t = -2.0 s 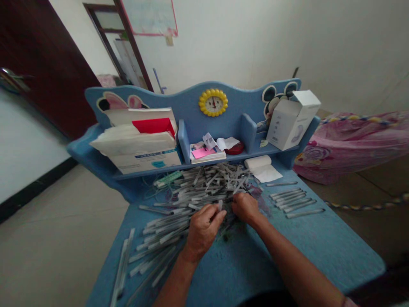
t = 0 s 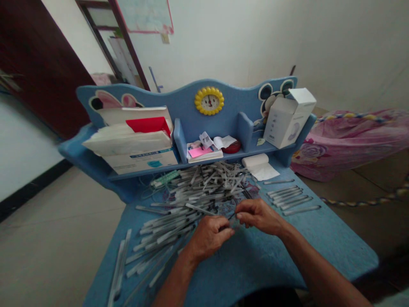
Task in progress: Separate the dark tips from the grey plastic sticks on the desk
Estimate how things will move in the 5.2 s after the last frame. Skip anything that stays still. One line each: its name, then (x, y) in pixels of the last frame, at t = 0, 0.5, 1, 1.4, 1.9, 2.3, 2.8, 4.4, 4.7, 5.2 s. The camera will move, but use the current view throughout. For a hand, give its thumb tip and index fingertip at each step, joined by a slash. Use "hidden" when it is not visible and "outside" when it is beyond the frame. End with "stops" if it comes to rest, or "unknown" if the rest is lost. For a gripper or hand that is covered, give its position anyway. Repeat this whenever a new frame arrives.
grey plastic stick: (231, 221) (234, 221) (236, 221) (234, 217) (230, 217) (222, 205) (205, 200) (240, 217) (238, 216) (266, 184)
left hand: (231, 232)/(226, 241) (231, 232)/(229, 240) (232, 232)/(230, 239) (230, 225)/(227, 230) (229, 224)/(225, 230) (224, 212)/(221, 217) (202, 200)/(204, 199) (240, 220)/(243, 226) (236, 218)/(237, 225) (235, 218)/(236, 213)
right hand: (236, 215)/(239, 222) (236, 212)/(243, 223) (235, 211)/(247, 225) (234, 203)/(247, 221) (233, 208)/(235, 211) (247, 186)/(250, 190) (243, 199)/(242, 201) (236, 226)/(237, 234) (234, 225)/(232, 230) (255, 195)/(257, 204)

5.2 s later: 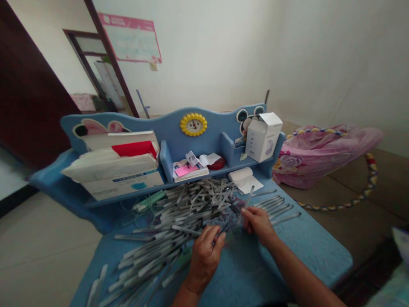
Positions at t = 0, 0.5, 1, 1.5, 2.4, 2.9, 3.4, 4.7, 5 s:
grey plastic stick: (249, 199) (255, 196) (254, 189) (254, 193) (261, 199) stops
grey plastic stick: hidden hidden hidden hidden hidden (225, 221) (230, 248) (210, 226) (212, 229)
left hand: (224, 236)/(225, 231) (221, 239)/(225, 240) (221, 238)/(224, 241) (221, 238)/(224, 241) (215, 235)/(218, 236) (209, 229)/(211, 229) (225, 239)/(226, 253) (213, 234)/(212, 236) (214, 236)/(214, 238)
right hand: (242, 210)/(245, 219) (260, 191)/(259, 198) (259, 198)/(252, 195) (259, 196)/(257, 198) (229, 203)/(225, 203) (231, 226)/(230, 230) (234, 262)/(225, 258) (227, 208)/(229, 213) (217, 211)/(220, 215)

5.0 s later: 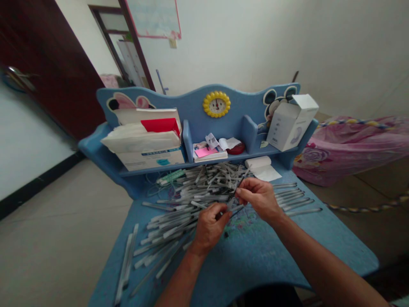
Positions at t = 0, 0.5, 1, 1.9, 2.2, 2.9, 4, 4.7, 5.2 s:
grey plastic stick: (229, 207) (229, 208) (231, 209) (231, 207) (234, 208) (235, 209) (241, 221) (221, 202) (217, 198)
thin dark-tipped insert: (240, 188) (242, 186) (234, 201) (239, 203) (237, 206) (238, 207) hidden hidden hidden
left hand: (230, 213)/(229, 214) (230, 213)/(230, 215) (231, 213)/(230, 214) (229, 212)/(231, 213) (232, 215)/(234, 215) (233, 218)/(234, 221) (238, 229)/(238, 237) (222, 207)/(224, 210) (217, 203)/(221, 204)
right hand: (237, 190)/(239, 194) (242, 187)/(244, 191) (236, 201)/(239, 204) (245, 204)/(241, 203) (245, 204)/(241, 207) (253, 207)/(249, 212) (249, 217)/(257, 227) (230, 197)/(231, 200) (225, 190)/(230, 197)

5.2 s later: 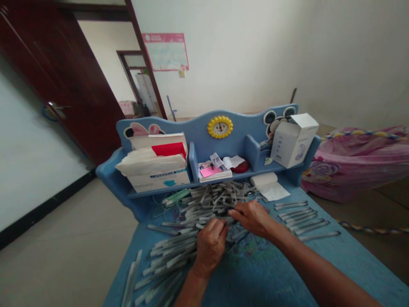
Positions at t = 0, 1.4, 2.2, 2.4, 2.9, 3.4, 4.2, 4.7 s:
grey plastic stick: (225, 220) (227, 214) (219, 217) (226, 219) (230, 228) (232, 231) (238, 230) (238, 226)
left hand: (225, 226)/(229, 227) (224, 223)/(223, 222) (215, 218)/(213, 218) (219, 220)/(218, 220) (224, 224)/(224, 224) (228, 226)/(227, 226) (236, 234)/(234, 239) (236, 234)/(233, 239)
right hand: (232, 212)/(238, 219) (236, 203)/(240, 215) (255, 214)/(252, 214) (243, 238)/(240, 235) (239, 244)/(236, 241) (238, 247)/(235, 245) (236, 244)/(239, 248) (236, 241)/(236, 245)

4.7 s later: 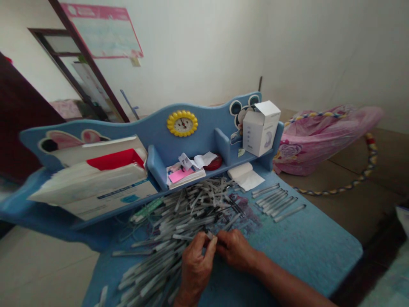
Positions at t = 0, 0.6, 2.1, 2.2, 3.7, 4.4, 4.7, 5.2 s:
grey plastic stick: (212, 236) (217, 234) (264, 192) (262, 193) (268, 191) stops
left hand: (214, 241)/(213, 247) (219, 240)/(218, 243) (216, 241)/(218, 242) (216, 241)/(218, 242) (222, 245)/(223, 249) (224, 249)/(225, 251) (213, 240)/(215, 241) (221, 238)/(222, 238)
right hand: (217, 247)/(218, 250) (219, 246)/(217, 250) (268, 188)/(269, 191) (260, 191)/(261, 194) (225, 251)/(225, 253) (228, 251)/(231, 258) (242, 232)/(245, 238) (245, 231)/(247, 236)

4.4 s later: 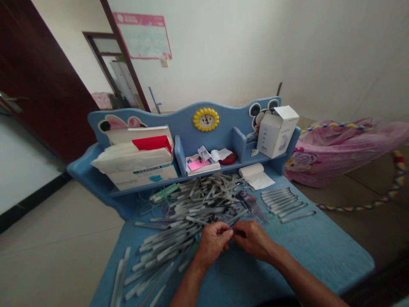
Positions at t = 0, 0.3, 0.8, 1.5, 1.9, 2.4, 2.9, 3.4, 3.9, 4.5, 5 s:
grey plastic stick: hidden hidden (226, 211) (224, 219) (231, 229) (236, 230) (236, 233) (238, 234) (232, 251) (247, 242) (241, 246)
left hand: (232, 232)/(232, 234) (222, 223)/(223, 225) (229, 224)/(229, 225) (216, 230)/(218, 230) (220, 238)/(222, 240) (223, 238)/(224, 240) (223, 244)/(223, 245) (224, 244)/(224, 247) (230, 246)/(228, 247) (251, 243)/(253, 248) (245, 250)/(247, 255)
right hand: (235, 235)/(236, 241) (249, 221)/(251, 228) (252, 220)/(253, 227) (253, 226)/(252, 228) (256, 221)/(257, 222) (254, 228)/(256, 227) (260, 221)/(260, 222) (255, 225)/(253, 227) (241, 260)/(242, 264) (244, 256)/(245, 261) (248, 254)/(243, 254)

